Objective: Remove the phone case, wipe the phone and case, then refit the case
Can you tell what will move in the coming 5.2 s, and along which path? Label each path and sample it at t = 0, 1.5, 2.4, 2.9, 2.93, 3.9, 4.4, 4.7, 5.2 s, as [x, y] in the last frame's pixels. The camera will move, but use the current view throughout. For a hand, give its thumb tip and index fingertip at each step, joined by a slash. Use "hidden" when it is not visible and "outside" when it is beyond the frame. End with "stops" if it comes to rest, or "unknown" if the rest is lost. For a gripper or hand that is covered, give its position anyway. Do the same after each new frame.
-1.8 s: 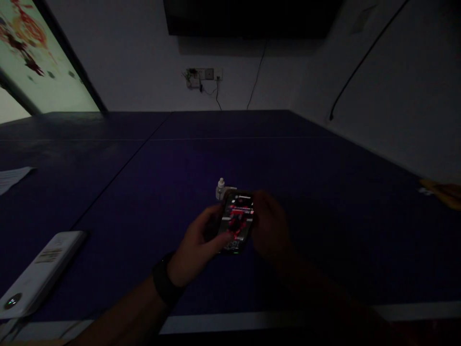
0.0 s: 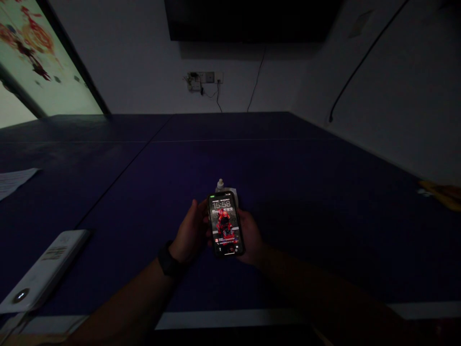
blue smartphone: [225, 224] [224, 223] [222, 240] stops
left hand: [200, 197]/[219, 204] [218, 212]/[230, 211] [217, 215]/[218, 214] [214, 217]/[217, 224] [214, 217]/[217, 225] [210, 219]/[215, 219] unknown
right hand: [232, 208]/[212, 213] [216, 226]/[227, 209] [225, 227]/[226, 232] [223, 233]/[231, 235] [224, 233]/[231, 235] [227, 230]/[234, 240] [232, 229]/[237, 244] [242, 213]/[242, 218] [248, 204]/[250, 192]

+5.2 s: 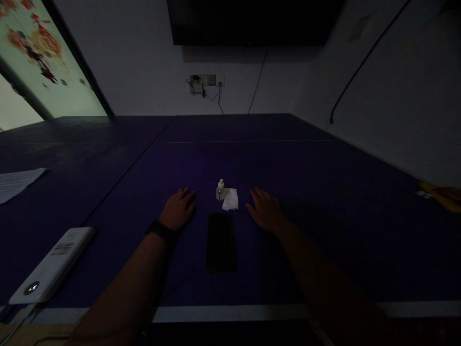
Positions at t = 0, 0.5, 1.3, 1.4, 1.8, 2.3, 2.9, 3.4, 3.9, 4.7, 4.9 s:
blue smartphone: [221, 241] [221, 241] [221, 241] [221, 241] [221, 241] [221, 241] [221, 239] [217, 228] [220, 222] [222, 217] [222, 217]
left hand: [194, 203]/[194, 193] [195, 203]/[197, 193] [193, 201]/[197, 196] [193, 201]/[198, 195] [195, 205]/[201, 200] [205, 242]/[213, 215] [210, 233]/[215, 210] [213, 223]/[215, 200] [211, 210]/[218, 203] [211, 205]/[220, 197] [211, 206]/[220, 197]
right hand: [247, 204]/[250, 193] [246, 204]/[249, 193] [247, 198]/[250, 193] [246, 198]/[249, 193] [232, 215]/[236, 203] [236, 256]/[226, 216] [232, 254]/[225, 214] [228, 241]/[224, 201] [230, 212]/[221, 198] [228, 203]/[209, 218] [228, 203]/[210, 219]

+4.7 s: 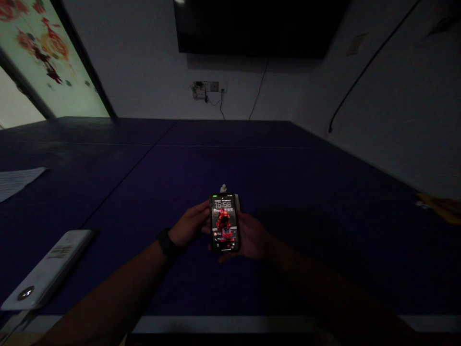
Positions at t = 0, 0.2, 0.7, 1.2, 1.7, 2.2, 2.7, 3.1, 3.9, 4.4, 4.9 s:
blue smartphone: [225, 223] [224, 223] [225, 224] [227, 224] [222, 225] [221, 228] [223, 232] [224, 233] [225, 230] [225, 229] [225, 225]
left hand: [213, 210]/[222, 202] [213, 212]/[222, 203] [213, 212]/[222, 204] [212, 209]/[216, 208] [218, 221]/[224, 220] [217, 225]/[221, 226] [218, 227]/[221, 229] [218, 230]/[222, 231] [220, 225]/[225, 231] [222, 221]/[224, 227] [210, 212]/[217, 212]
right hand: [230, 209]/[211, 224] [230, 209]/[212, 225] [230, 209]/[212, 223] [228, 216]/[227, 223] [226, 223]/[224, 223] [225, 226]/[220, 226] [226, 231]/[222, 237] [227, 232]/[223, 239] [227, 227]/[228, 231] [226, 227]/[228, 227] [237, 214]/[232, 214]

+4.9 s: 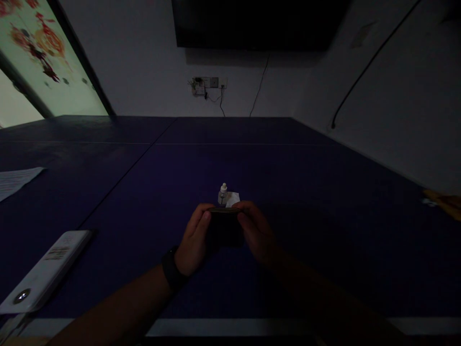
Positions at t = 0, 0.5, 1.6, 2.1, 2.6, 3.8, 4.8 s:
white phone case with gold rim: [225, 212] [226, 220] [224, 220] [222, 220] [221, 224] [219, 219] [217, 221]
left hand: [210, 212]/[218, 212] [209, 217]/[223, 221] [206, 219]/[219, 218] [205, 216]/[217, 217] unknown
right hand: [238, 214]/[233, 214] [241, 214]/[228, 223] [236, 218]/[227, 221] [234, 227]/[227, 226] [227, 236]/[227, 238] [223, 235]/[222, 226] [233, 234]/[224, 229]

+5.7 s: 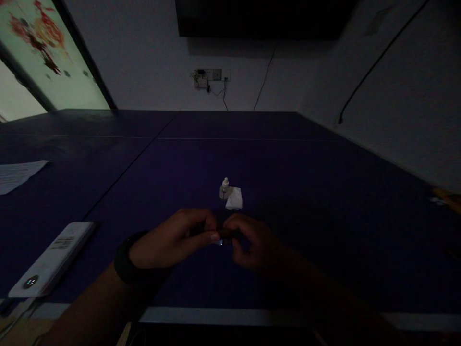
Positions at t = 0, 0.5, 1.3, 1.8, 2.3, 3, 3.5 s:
white phone case with gold rim: [223, 233] [220, 219] [227, 218] [224, 216] [226, 216] [225, 216] [218, 211]
left hand: [221, 234]/[215, 240] [220, 217]/[212, 228] [229, 218]/[222, 231] [226, 214]/[221, 230] [230, 216]/[223, 231] [233, 218]/[225, 234] [227, 213]/[219, 226]
right hand: [235, 243]/[225, 239] [212, 241]/[220, 219] [209, 242]/[227, 222] [206, 243]/[220, 219] [206, 240]/[224, 227] [207, 237]/[223, 235] [213, 242]/[223, 229]

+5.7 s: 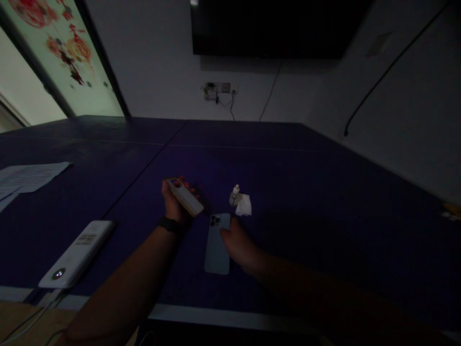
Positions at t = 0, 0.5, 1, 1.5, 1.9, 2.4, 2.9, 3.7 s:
blue smartphone: [218, 244] [221, 257] [221, 257] [221, 257] [221, 257] [221, 257] [217, 250] [212, 249]
white phone case with gold rim: [185, 196] [191, 199] [221, 217] [238, 234] [240, 254] [245, 252] [247, 248] [247, 248]
left hand: [163, 180]/[184, 180] [175, 179]/[190, 180] [205, 191]/[227, 195] [228, 206]/[236, 205] [236, 229]/[248, 218] [237, 224]/[240, 221] [223, 224]/[218, 223] [194, 196]/[197, 195]
right hand: [221, 230]/[217, 223] [227, 240]/[221, 234] [249, 211]/[247, 198] [250, 206]/[248, 205] [250, 214]/[244, 206] [247, 220]/[241, 209] [249, 238]/[243, 222] [274, 204]/[271, 203]

